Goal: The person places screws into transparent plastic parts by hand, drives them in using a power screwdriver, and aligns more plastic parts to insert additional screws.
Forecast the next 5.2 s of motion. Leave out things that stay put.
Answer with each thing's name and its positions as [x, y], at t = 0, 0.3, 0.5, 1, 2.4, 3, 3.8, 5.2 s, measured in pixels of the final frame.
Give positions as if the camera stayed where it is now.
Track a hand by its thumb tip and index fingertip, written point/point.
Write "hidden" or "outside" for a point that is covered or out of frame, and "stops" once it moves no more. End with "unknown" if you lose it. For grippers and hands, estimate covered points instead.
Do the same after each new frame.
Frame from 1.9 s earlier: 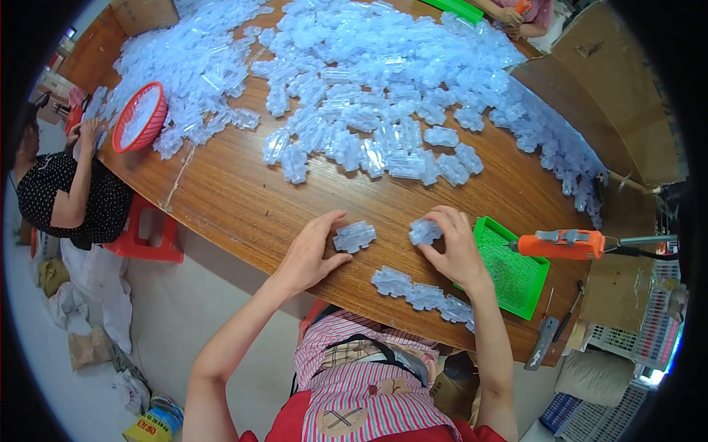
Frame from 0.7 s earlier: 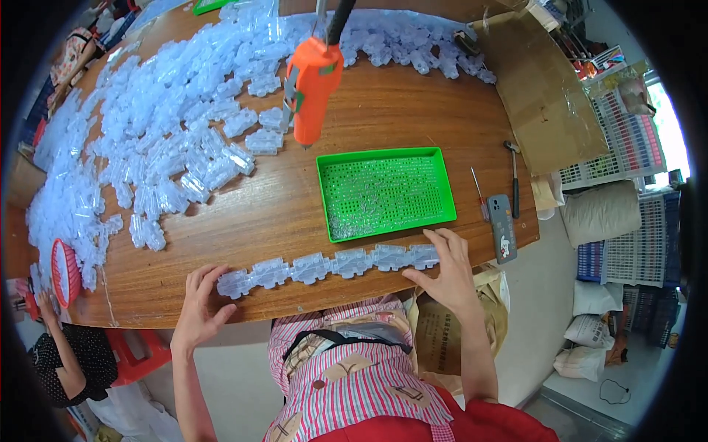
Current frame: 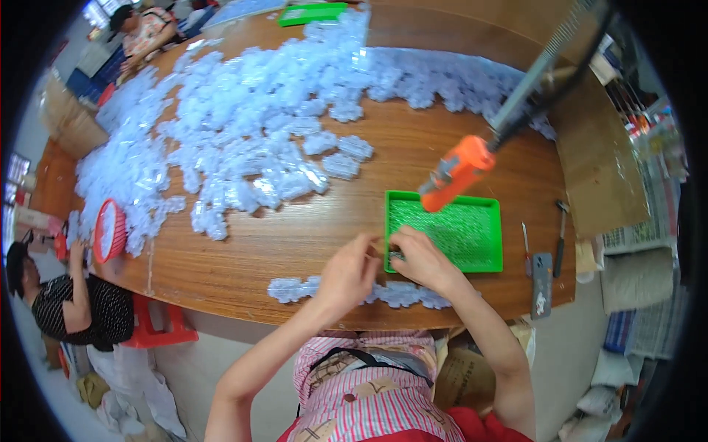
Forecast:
handful of small metal screws: hidden [397, 252] [407, 243] [395, 261] [439, 311] [433, 307] [443, 312] [433, 311]
left hand: [373, 260]/[373, 238] [381, 254]/[378, 239] [375, 239]/[380, 232] [384, 215]/[424, 205] [441, 289]/[453, 294] [434, 289]/[447, 291] [435, 279]/[463, 295] [427, 284]/[450, 291]
right hand: [394, 260]/[391, 246] [397, 256]/[395, 248] [406, 248]/[406, 243] [399, 260]/[396, 252] [481, 309]/[492, 294] [479, 305]/[487, 292] [455, 313]/[455, 301] [464, 314]/[470, 310]

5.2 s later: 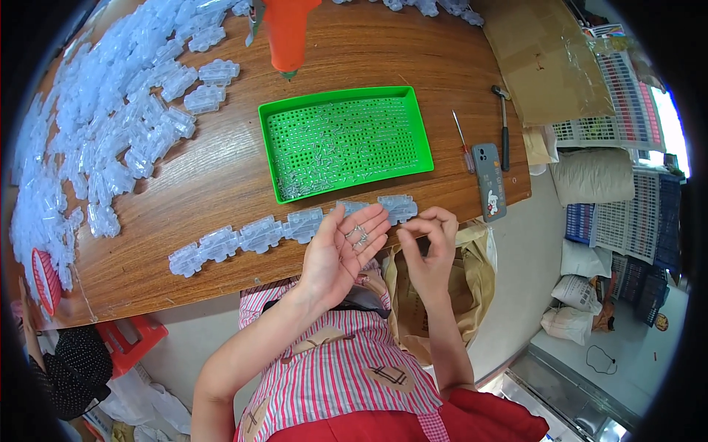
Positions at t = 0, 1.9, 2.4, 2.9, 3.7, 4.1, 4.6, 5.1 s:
handful of small metal screws: [357, 238] [347, 237] hidden hidden hidden [327, 252] [335, 248] [338, 249]
left hand: [339, 206]/[374, 207] [320, 206]/[364, 203] [343, 212]/[367, 215] [351, 227]/[367, 232] [331, 224]/[353, 235] [321, 220]/[345, 230] [314, 212]/[357, 217] [314, 211]/[365, 216]
right hand: [400, 231]/[406, 225] [364, 241]/[364, 232] [373, 231]/[376, 223] [369, 241]/[368, 228] [386, 225]/[387, 218] [382, 227]/[380, 218] [375, 240]/[377, 228] [352, 255]/[351, 245]

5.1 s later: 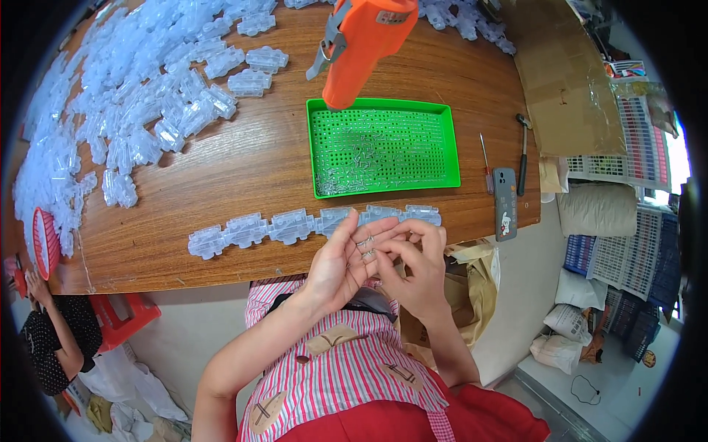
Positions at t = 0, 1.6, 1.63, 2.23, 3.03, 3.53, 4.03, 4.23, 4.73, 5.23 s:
left hand: [349, 210]/[394, 220] [377, 241]/[387, 259] [374, 239]/[385, 258] [361, 234]/[375, 254] [339, 213]/[389, 232] [368, 239]/[381, 245] [371, 244]/[378, 260] [366, 236]/[377, 257] [338, 219]/[363, 248] [339, 219]/[363, 245]
right hand: [379, 256]/[379, 246] [392, 248]/[397, 240] [393, 245]/[398, 238] [388, 237]/[392, 229] [374, 255]/[378, 244] [386, 253]/[387, 244] [381, 257]/[383, 246] [381, 248]/[384, 241] [377, 222]/[380, 215] [376, 224]/[379, 213]

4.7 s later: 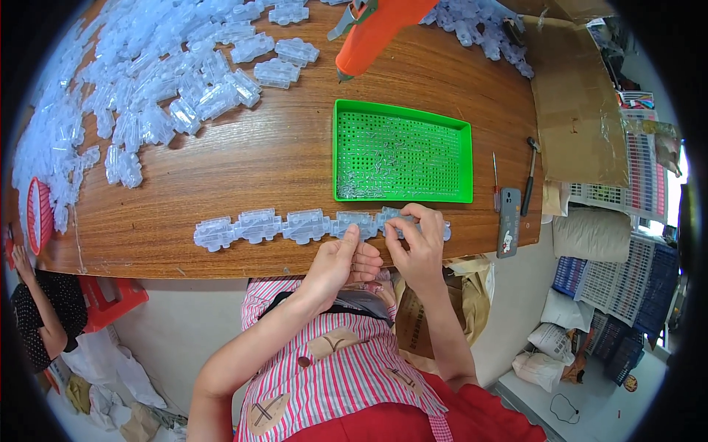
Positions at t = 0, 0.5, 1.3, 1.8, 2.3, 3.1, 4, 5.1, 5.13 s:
handful of small metal screws: hidden hidden [360, 256] [363, 262] hidden hidden hidden [326, 271] [326, 271]
left hand: [352, 223]/[372, 254] [353, 222]/[373, 250] [341, 213]/[385, 235] [356, 221]/[390, 238] [371, 245]/[378, 256] [368, 245]/[374, 261] [337, 235]/[357, 239] [318, 241]/[345, 245] [318, 240]/[345, 244]
right hand: [389, 229]/[394, 223] [389, 231]/[393, 221] [388, 252]/[388, 245] [374, 254]/[380, 248] [380, 262]/[386, 253] [377, 262]/[383, 253] [384, 235]/[384, 228] [366, 246]/[368, 239] [365, 245]/[367, 239]

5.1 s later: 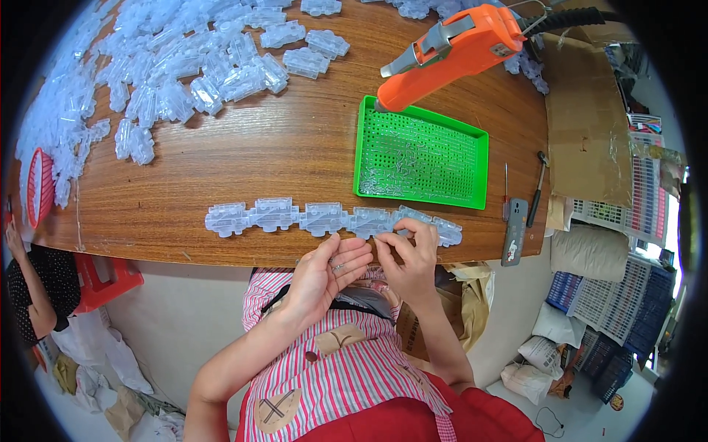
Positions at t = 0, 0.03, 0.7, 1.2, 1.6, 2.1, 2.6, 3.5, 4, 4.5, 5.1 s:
handful of small metal screws: [337, 266] [337, 266] [341, 260] [348, 259] [335, 265] [332, 262] [338, 258] hidden hidden hidden [324, 259]
left hand: [332, 235]/[357, 242] [332, 234]/[357, 241] [331, 224]/[360, 232] [324, 218]/[373, 227] [336, 235]/[357, 243] [329, 232]/[353, 236] [309, 218]/[360, 223] [345, 241]/[362, 249] [340, 238]/[356, 253] [309, 225]/[335, 246] [289, 216]/[350, 227]
right hand: [379, 243]/[382, 237] [378, 243]/[381, 236] [381, 241]/[387, 235] [362, 264]/[366, 255] [376, 241]/[382, 234] [364, 232]/[367, 224] [358, 262]/[359, 253] [361, 256]/[361, 246] [356, 243]/[361, 237] [353, 226]/[356, 220] [344, 259]/[344, 249]

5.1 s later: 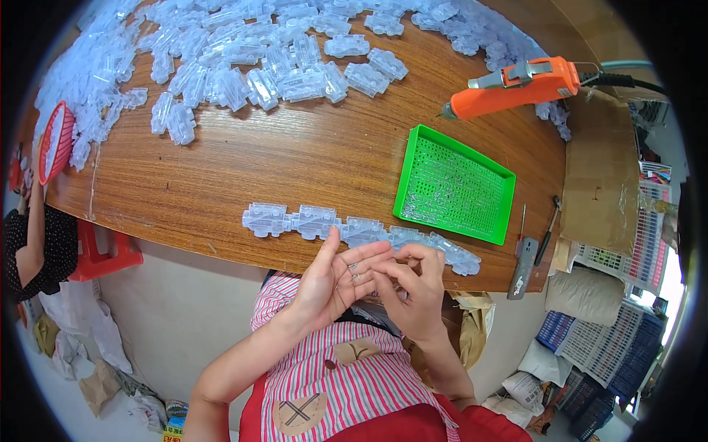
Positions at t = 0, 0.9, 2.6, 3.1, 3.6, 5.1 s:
left hand: [328, 227]/[382, 245] [340, 236]/[353, 264] [356, 253]/[378, 261] [355, 259]/[365, 267] [321, 236]/[344, 260] [314, 232]/[338, 263]
right hand: [377, 276]/[380, 266] [373, 252]/[377, 247] [373, 272]/[378, 266] [373, 271]/[377, 262] [359, 243]/[358, 233] [350, 238]/[354, 229]

